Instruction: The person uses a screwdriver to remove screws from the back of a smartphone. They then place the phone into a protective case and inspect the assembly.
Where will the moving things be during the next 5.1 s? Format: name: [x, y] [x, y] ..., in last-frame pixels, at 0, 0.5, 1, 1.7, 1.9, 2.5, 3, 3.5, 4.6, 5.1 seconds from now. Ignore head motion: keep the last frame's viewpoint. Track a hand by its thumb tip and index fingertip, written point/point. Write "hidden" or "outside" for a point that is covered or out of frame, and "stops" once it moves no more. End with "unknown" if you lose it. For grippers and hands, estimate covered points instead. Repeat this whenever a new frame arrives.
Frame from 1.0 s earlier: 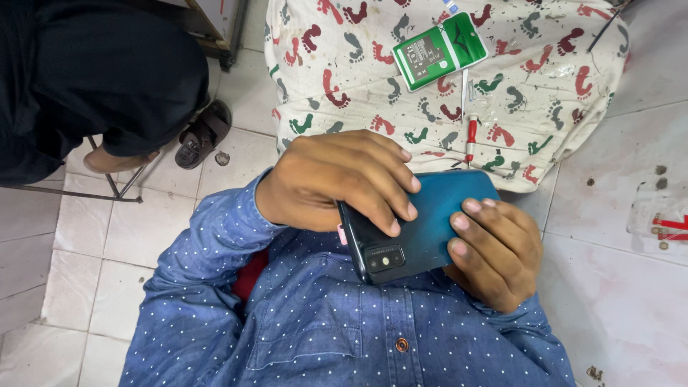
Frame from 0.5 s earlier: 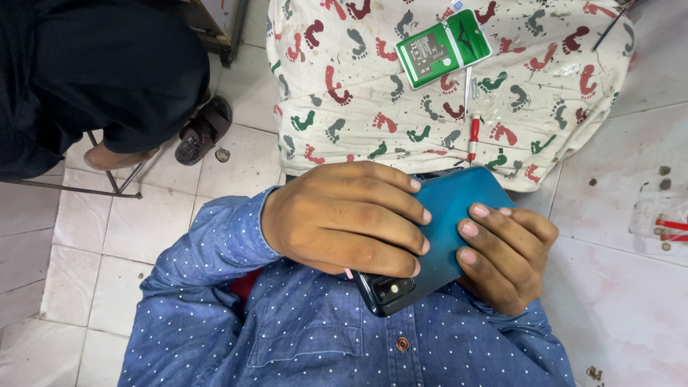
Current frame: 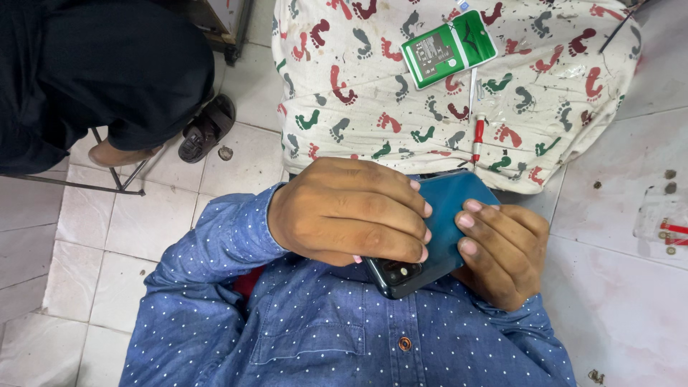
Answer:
teal-backed smartphone: [436, 230] [435, 221] [421, 215] [393, 172] [391, 171] [422, 149] [400, 149] [396, 154] [401, 159] [399, 165]
left hand: [405, 249]/[424, 252] [395, 249]/[419, 244] [407, 221]/[412, 200] [402, 159]/[394, 137] [401, 156]/[390, 136] [384, 131]/[415, 125] [338, 118]/[432, 118] [330, 125]/[436, 138] [326, 106]/[434, 130] [325, 114]/[429, 129]
right hand: [442, 254]/[466, 241] [446, 247]/[462, 236] [437, 216]/[454, 222] [417, 190]/[429, 165] [416, 187]/[428, 161] [447, 168]/[467, 142] [425, 181]/[448, 147] [421, 200]/[444, 150] [426, 201]/[467, 196] [424, 207]/[468, 198]

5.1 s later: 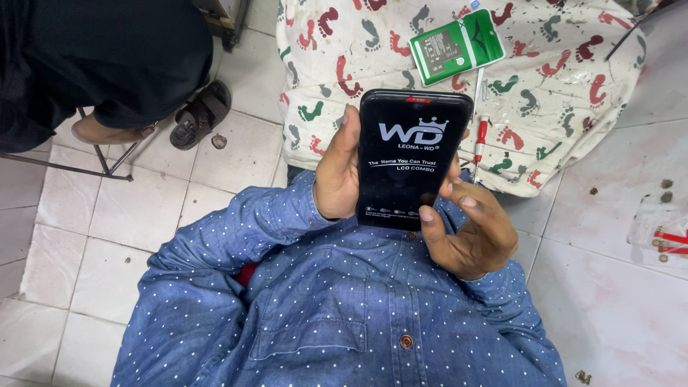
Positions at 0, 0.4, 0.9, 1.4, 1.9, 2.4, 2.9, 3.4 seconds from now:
left hand: [340, 104]/[440, 127] [348, 110]/[440, 133] [344, 106]/[438, 130] [354, 110]/[441, 132] [358, 109]/[442, 130] [346, 106]/[428, 122] [355, 127]/[413, 130] [372, 130]/[420, 133]
right hand: [427, 206]/[474, 197] [432, 208]/[466, 207] [421, 211]/[449, 212] [414, 210]/[439, 212] [407, 221]/[431, 203] [371, 223]/[393, 183] [372, 219]/[392, 184] [390, 245]/[406, 189]

